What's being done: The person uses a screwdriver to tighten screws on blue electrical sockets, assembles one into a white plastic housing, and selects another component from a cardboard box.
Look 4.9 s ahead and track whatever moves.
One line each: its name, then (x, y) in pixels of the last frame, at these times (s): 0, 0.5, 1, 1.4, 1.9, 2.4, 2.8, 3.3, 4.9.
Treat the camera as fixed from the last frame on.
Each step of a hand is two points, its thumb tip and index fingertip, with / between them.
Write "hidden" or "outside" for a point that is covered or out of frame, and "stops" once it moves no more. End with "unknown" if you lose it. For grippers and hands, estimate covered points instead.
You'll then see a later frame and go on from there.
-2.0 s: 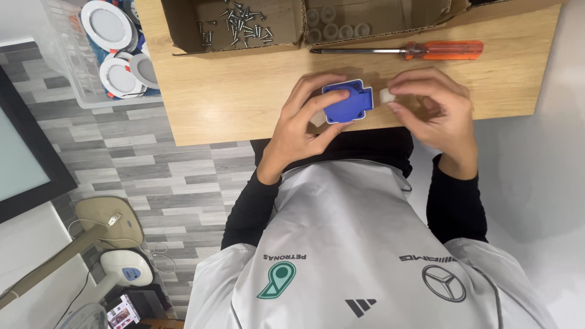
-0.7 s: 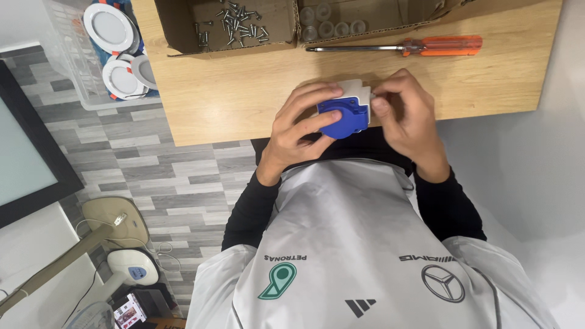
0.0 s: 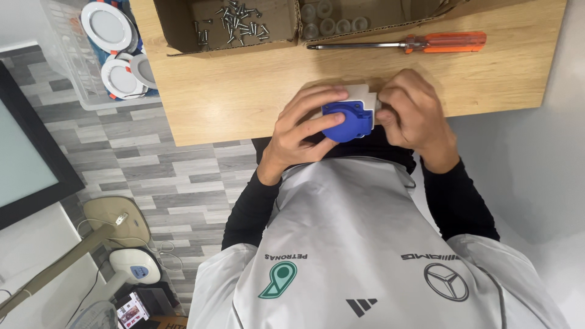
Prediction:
blue socket in white housing: (348, 115) (352, 114) (362, 114) (357, 116) (354, 113) (353, 109) (350, 109) (345, 114) (345, 114)
orange-handled screwdriver: (407, 44) (407, 44) (407, 44) (410, 47) (432, 59) (302, 11) outside (362, 4) (476, 105)
small silver screw: hidden hidden hidden hidden hidden hidden hidden (216, 22) (328, 115)
left hand: (352, 131)/(349, 117) (354, 131)/(349, 116) (357, 125)/(361, 123) (354, 133)/(355, 109) (359, 131)/(352, 105) (358, 129)/(351, 99) (358, 127)/(349, 96) (328, 130)/(313, 97) (328, 124)/(326, 113)
right hand: (376, 114)/(380, 104) (378, 113)/(379, 98) (385, 86)/(393, 107) (429, 54)/(442, 37) (494, 69)/(494, 36) (349, 30)/outside (299, 13)/outside (461, 17)/outside outside/(515, 93)

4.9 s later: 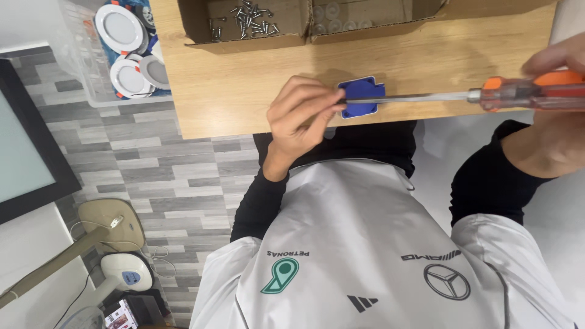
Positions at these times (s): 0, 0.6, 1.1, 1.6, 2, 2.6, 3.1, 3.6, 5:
orange-handled screwdriver: (484, 95) (475, 104) (446, 104) (435, 97) (435, 98) (442, 95) (443, 105) (451, 97) (443, 102)
small silver screw: (341, 101) (380, 107) (380, 99) (385, 97) (388, 97) (393, 95) (394, 96) (398, 93) (399, 95)
left hand: (343, 106)/(341, 95) (368, 116)/(383, 97) (362, 119)/(382, 92) (371, 113)/(384, 90) stops
right hand: outside/(520, 85) outside/(521, 65) (469, 122)/(446, 78) (408, 134)/(477, 46) (473, 115)/(424, 94) (418, 132)/(468, 62) (431, 138)/(451, 83) (461, 121)/(489, 74) (410, 138)/(469, 66)

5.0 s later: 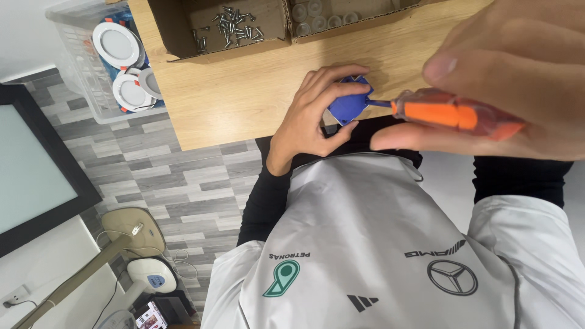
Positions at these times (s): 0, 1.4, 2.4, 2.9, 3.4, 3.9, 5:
blue socket in white housing: (349, 101) (351, 100) (350, 101) (347, 97) (346, 96) (341, 96) (336, 104)
orange-handled screwdriver: (411, 107) (418, 126) (423, 127) (408, 87) (432, 30) (266, 1) (399, 16)
small silver screw: (367, 101) (370, 100) (368, 101) (365, 93) (363, 86) hidden (350, 92)
left hand: (358, 117)/(367, 90) (359, 117)/(369, 88) (357, 120)/(368, 90) (363, 124)/(362, 82) (366, 123)/(359, 75) (365, 122)/(353, 77) (307, 104)/(294, 78)
right hand: (386, 143)/(434, 68) (398, 137)/(405, 99) (432, 135)/(413, 118) (395, 109)/(434, 43) (471, 52)/outside (297, 8)/outside (493, 28)/outside

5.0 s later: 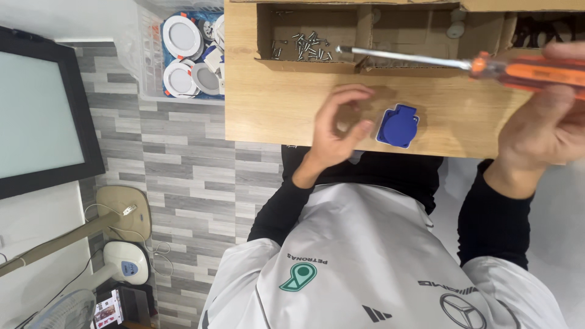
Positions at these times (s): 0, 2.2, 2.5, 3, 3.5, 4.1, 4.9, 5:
orange-handled screwdriver: (480, 66) (527, 153) (506, 148) (487, 150) (485, 157) (479, 160) (486, 155) (485, 152)
small silver screw: (339, 49) (413, 145) (410, 140) (419, 135) (414, 139) (418, 136) (424, 134) (425, 134)
left hand: (372, 120)/(367, 96) (391, 146)/(414, 123) (392, 142)/(414, 119) (407, 151)/(410, 119) (408, 155)/(410, 120) stops
right hand: (567, 90)/(539, 63) outside/(554, 138) outside/(568, 110) (515, 170)/(515, 133) (481, 187)/(506, 151) (492, 190)/(488, 160) (522, 190)/(493, 153) (488, 186)/(498, 144)

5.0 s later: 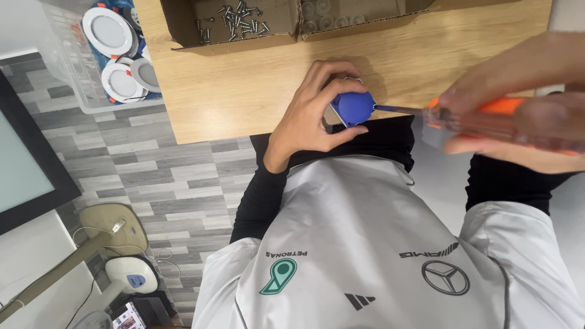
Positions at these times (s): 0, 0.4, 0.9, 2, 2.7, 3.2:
orange-handled screwdriver: (441, 117) (441, 118) (437, 121) (435, 111) (429, 118) (432, 124)
right hand: (449, 153)/(452, 107) (423, 175)/(535, 119) (398, 113)/(381, 89) (414, 138)/(481, 62) (427, 144)/(419, 106) (452, 146)/(411, 115)

